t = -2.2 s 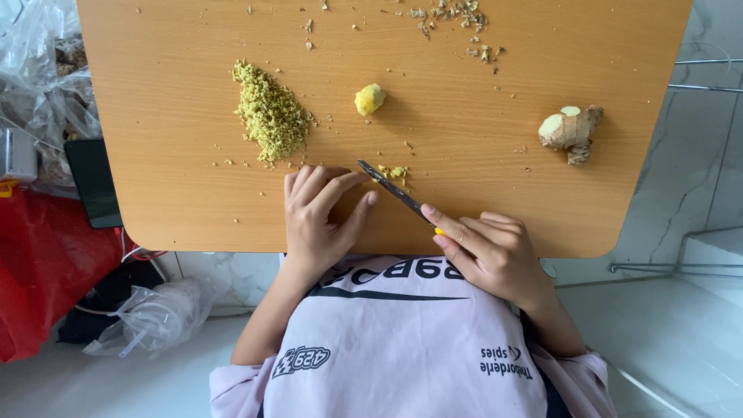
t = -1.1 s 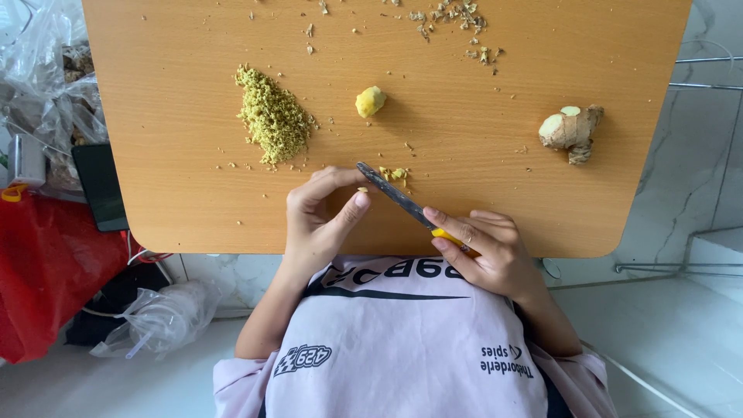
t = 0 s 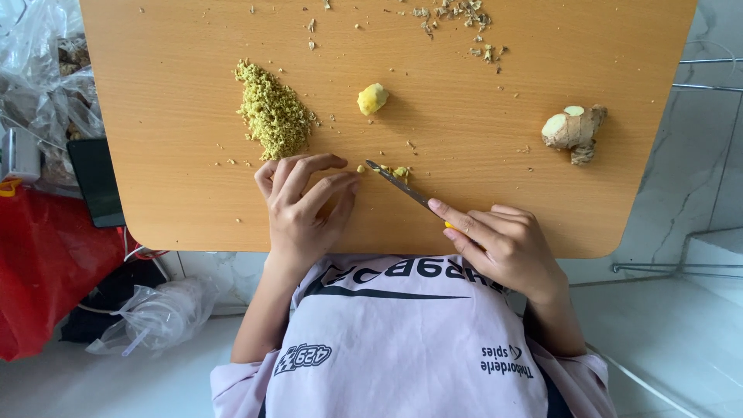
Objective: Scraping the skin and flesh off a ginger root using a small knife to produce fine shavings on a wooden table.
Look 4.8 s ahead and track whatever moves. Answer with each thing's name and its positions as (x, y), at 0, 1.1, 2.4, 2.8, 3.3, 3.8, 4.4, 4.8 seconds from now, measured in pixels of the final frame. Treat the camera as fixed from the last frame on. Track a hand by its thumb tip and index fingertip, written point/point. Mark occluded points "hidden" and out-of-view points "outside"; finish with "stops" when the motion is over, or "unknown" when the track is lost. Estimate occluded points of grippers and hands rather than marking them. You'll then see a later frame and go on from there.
small knife with yellow handle: (427, 204) (484, 201) (405, 199) (407, 201) (400, 194) stops
left hand: (349, 180)/(356, 178) (377, 176)/(385, 170) (358, 174)/(357, 179) stops
right hand: (452, 226)/(429, 202) (503, 225)/(493, 201) (433, 220)/(404, 204) (436, 220)/(404, 204) (431, 216)/(399, 198) (428, 218)/(398, 202) (427, 218)/(400, 202) (422, 216)/(396, 201)

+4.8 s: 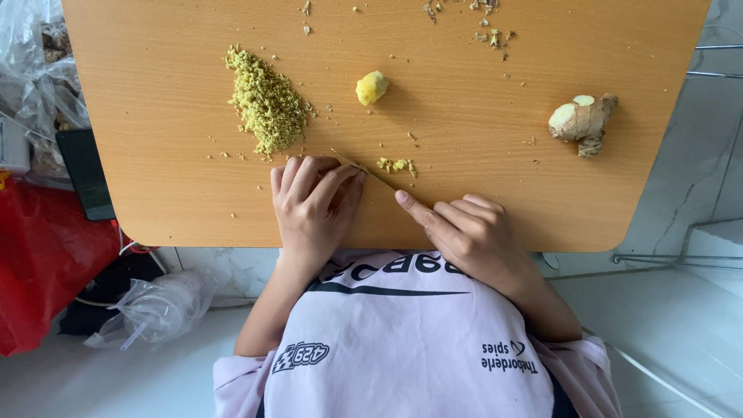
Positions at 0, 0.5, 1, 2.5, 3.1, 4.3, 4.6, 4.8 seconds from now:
small knife with yellow handle: (397, 192) (422, 201) (426, 196) (399, 198) (400, 200) (423, 212) (419, 217) (419, 220)
left hand: (358, 167)/(354, 175) (359, 169)/(355, 174) (358, 172)/(362, 170) (361, 178)/(357, 182) (357, 178)/(334, 184) (324, 184)/(346, 174) (346, 204)/(349, 188) (350, 208)/(359, 199)
right hand: (424, 213)/(398, 197) (448, 226)/(425, 206) (450, 222)/(428, 199) (425, 219)/(399, 204) (424, 223)/(403, 207) (444, 218)/(430, 213) (445, 218)/(434, 224) (444, 221)/(434, 229)

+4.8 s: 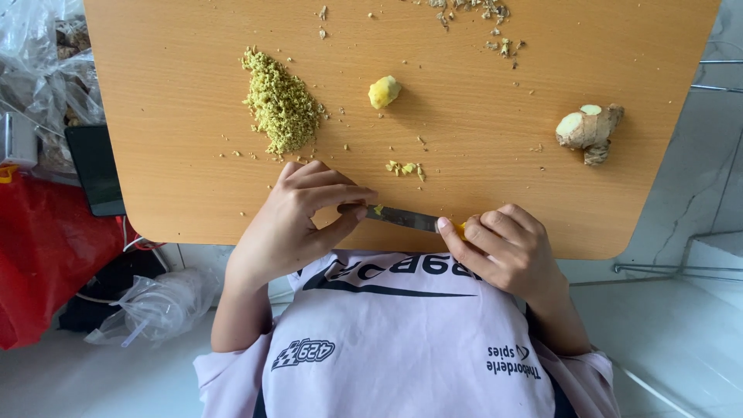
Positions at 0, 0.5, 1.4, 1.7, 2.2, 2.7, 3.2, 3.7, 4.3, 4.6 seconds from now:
small knife with yellow handle: (430, 223) (426, 247) (425, 264) (450, 242) (452, 219) (448, 206) (443, 208) (434, 224) stops
tiny peeled ginger piece: hidden hidden (391, 175) (390, 175) (355, 159) (357, 159) (367, 161) (365, 176) stops
left hand: (364, 209)/(373, 201) (370, 252)/(386, 250) (360, 243)/(367, 239) (365, 181)/(378, 178) (352, 173)/(359, 171) (345, 164)/(351, 157) (352, 167)/(360, 165) (357, 180)/(355, 180) stops
right hand: (455, 225)/(445, 232) (455, 238)/(442, 251) (456, 259)/(441, 268) (478, 236)/(460, 246) (469, 222)/(461, 219) (463, 219)/(459, 208) (450, 223)/(447, 210) (444, 244)/(439, 230) stops

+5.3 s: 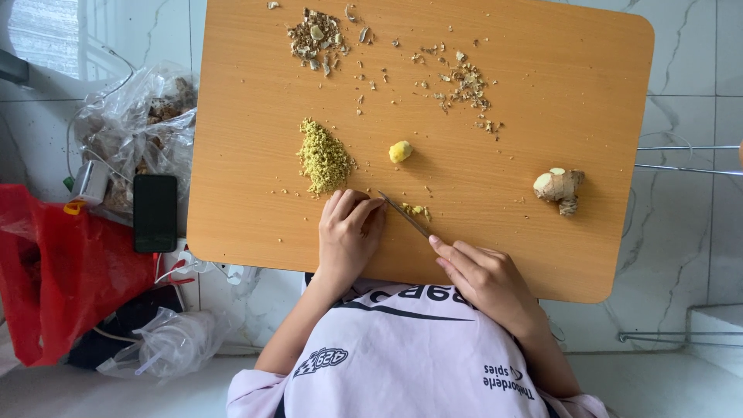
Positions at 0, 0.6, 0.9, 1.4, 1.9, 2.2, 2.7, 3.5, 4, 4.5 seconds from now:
small knife with yellow handle: (430, 237) (417, 225) (417, 228) (407, 216) (411, 218) (409, 217) (418, 226) (418, 230) (419, 221) (438, 217)
left hand: (381, 206)/(381, 206) (381, 205)/(380, 206) (381, 205)/(379, 209) (382, 206)/(379, 206) (381, 205)/(378, 208) (382, 203)/(379, 206) (385, 204)/(379, 206) (383, 205)/(380, 205) (382, 206)/(377, 206) (386, 198)/(389, 188)
right hand: (441, 259)/(434, 253) (426, 245)/(421, 242) (427, 246)/(421, 244) (419, 234)/(413, 234) (422, 238)/(418, 237) (421, 238)/(417, 235) (427, 246)/(424, 245) (426, 250)/(422, 248) (431, 242)/(422, 233) (441, 237)/(437, 220)

